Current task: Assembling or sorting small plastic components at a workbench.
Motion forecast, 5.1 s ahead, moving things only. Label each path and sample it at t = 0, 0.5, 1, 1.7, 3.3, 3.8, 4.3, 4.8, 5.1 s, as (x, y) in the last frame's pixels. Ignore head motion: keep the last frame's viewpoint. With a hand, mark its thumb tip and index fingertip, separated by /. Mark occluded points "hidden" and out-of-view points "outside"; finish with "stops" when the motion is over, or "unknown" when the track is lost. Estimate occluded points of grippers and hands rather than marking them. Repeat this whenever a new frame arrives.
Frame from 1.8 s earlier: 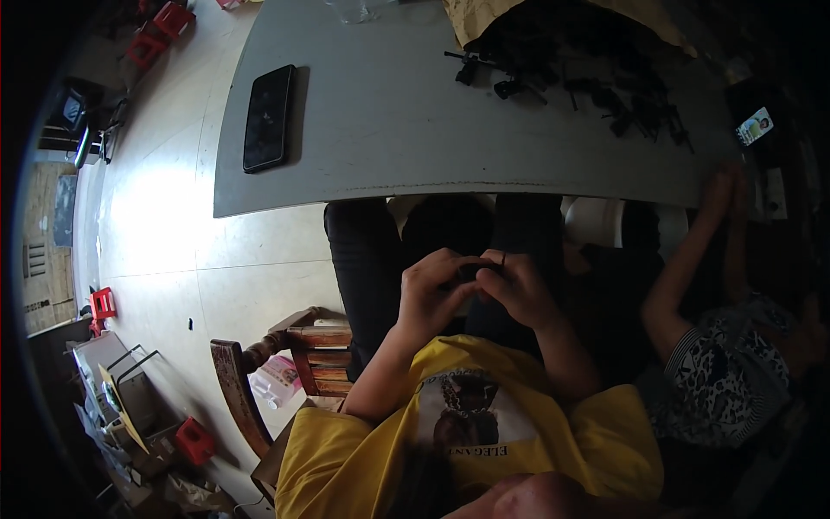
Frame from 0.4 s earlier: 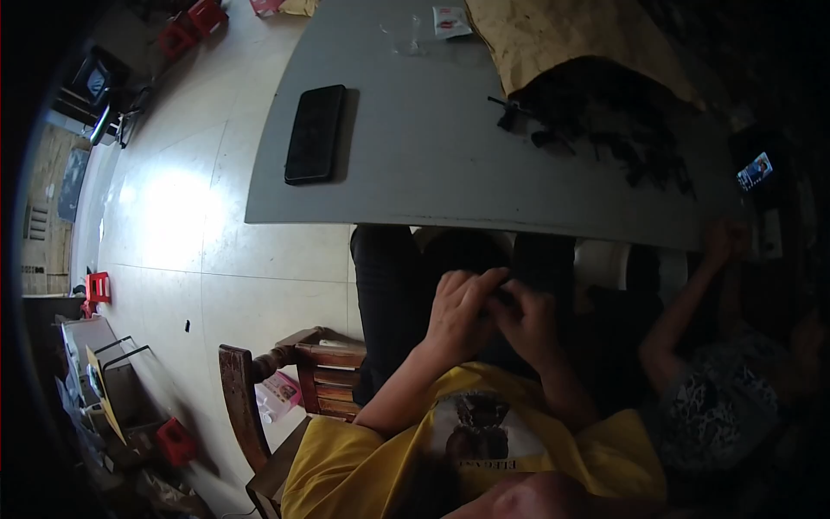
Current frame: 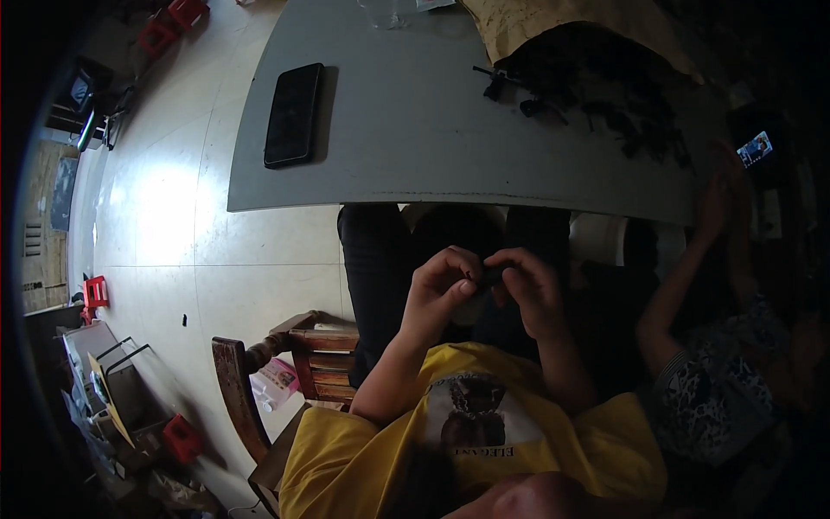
black plastic part: (488, 275) (493, 278) (488, 287) (439, 287) hidden hidden hidden hidden hidden
black plastic part: (532, 106) (532, 106) (532, 106) (528, 104) (489, 268) (497, 271) stops
left hand: (480, 291)/(472, 271) (499, 294)/(486, 271) (492, 296)/(480, 288) (439, 261)/(448, 271) (483, 279)/(483, 254) (496, 286)/(499, 253) (487, 291)/(474, 276) (496, 279)/(490, 267) (493, 278)/(488, 273)
right hand: (505, 270)/(488, 267) (504, 283)/(490, 265) (492, 293)/(490, 277) (538, 113)/(537, 92) (486, 278)/(500, 274) (482, 277)/(495, 268) (513, 271)/(502, 261) (502, 281)/(498, 265) (498, 285)/(499, 268)

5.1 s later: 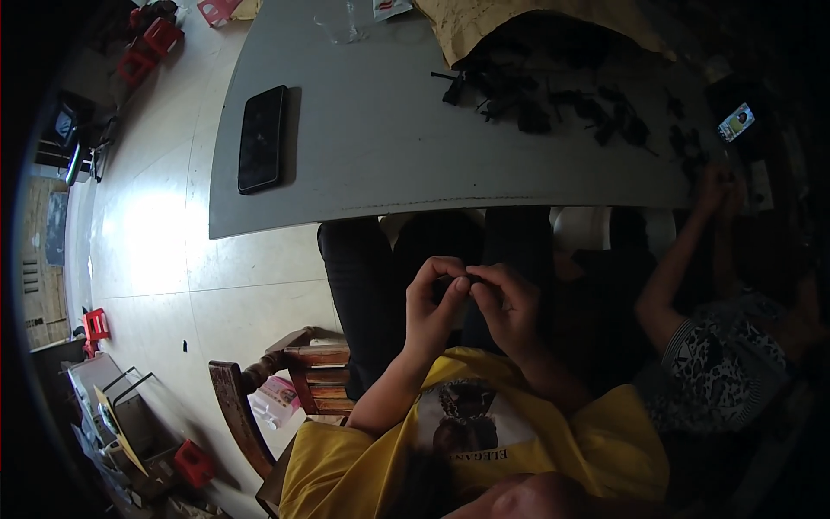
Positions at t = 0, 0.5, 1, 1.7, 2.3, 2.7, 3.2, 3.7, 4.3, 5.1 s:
black plastic part: (467, 279) (448, 284) hidden hidden hidden hidden hidden hidden hidden hidden
black plastic part: (533, 118) (533, 118) (565, 113) (477, 223) (452, 269) (455, 281) (462, 277) (465, 275) hidden hidden
left hand: (468, 281)/(463, 277) (436, 276)/(440, 270) (441, 279)/(445, 267) (452, 265)/(439, 240) (466, 279)/(451, 268) (461, 286)/(451, 281) (474, 295)/(469, 256) (455, 283)/(459, 272) (474, 313)/(508, 265) (486, 475)/(554, 452)
right hand: (474, 288)/(473, 271) (524, 174)/(525, 158) (556, 110)/(558, 98) (497, 198)/(492, 195) (467, 261)/(467, 256) (467, 284)/(466, 275) (484, 265)/(476, 259) (475, 282)/(476, 260) (551, 219)/(546, 213) (514, 128)/(521, 104)

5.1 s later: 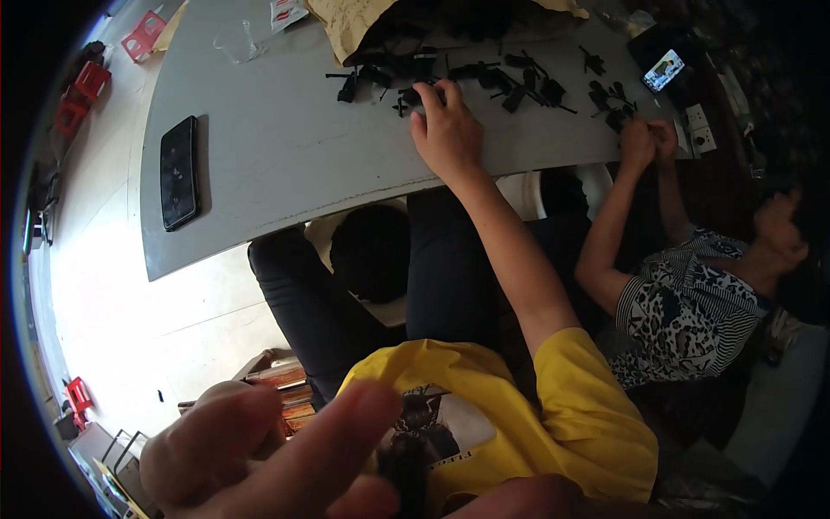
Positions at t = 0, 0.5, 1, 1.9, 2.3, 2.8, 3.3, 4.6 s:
black plastic part: (425, 95) (429, 108) (440, 88) (362, 267) (360, 269) (356, 283) (367, 280) (356, 269)
black plastic part with thin stem: (409, 97) (412, 105) (425, 86) (384, 125) stops
left hand: (406, 476)/(441, 454) (325, 512)/outside (325, 330)/(330, 318) (382, 282)/(368, 242) (384, 285)/(379, 255) (351, 279)/(357, 273) (386, 291)/(341, 258) (356, 269)/(355, 265)
right hand: (417, 113)/(420, 88) (427, 115)/(433, 103) (446, 71)/(445, 70) (386, 222)/(375, 243) (369, 253)/(389, 262) (367, 285)/(386, 254) (404, 248)/(388, 250) (419, 190)/(397, 154)

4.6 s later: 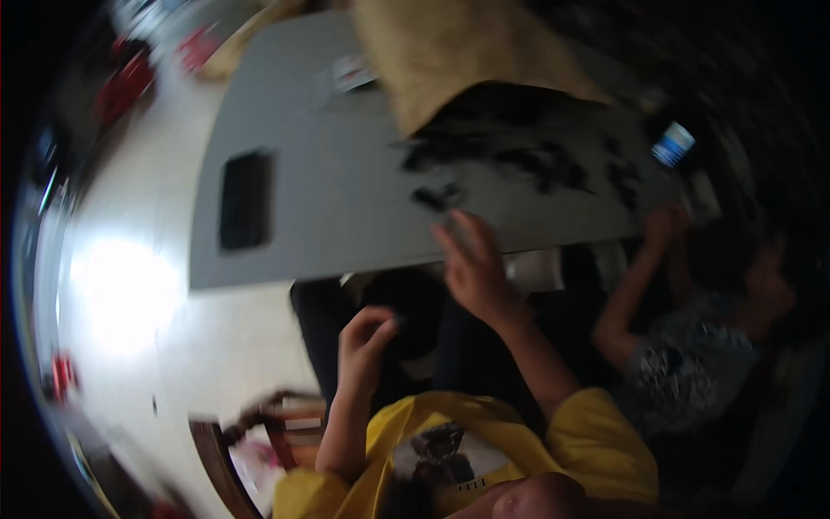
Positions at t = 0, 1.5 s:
right hand: (454, 259)/(440, 226) (433, 223)/(431, 204)

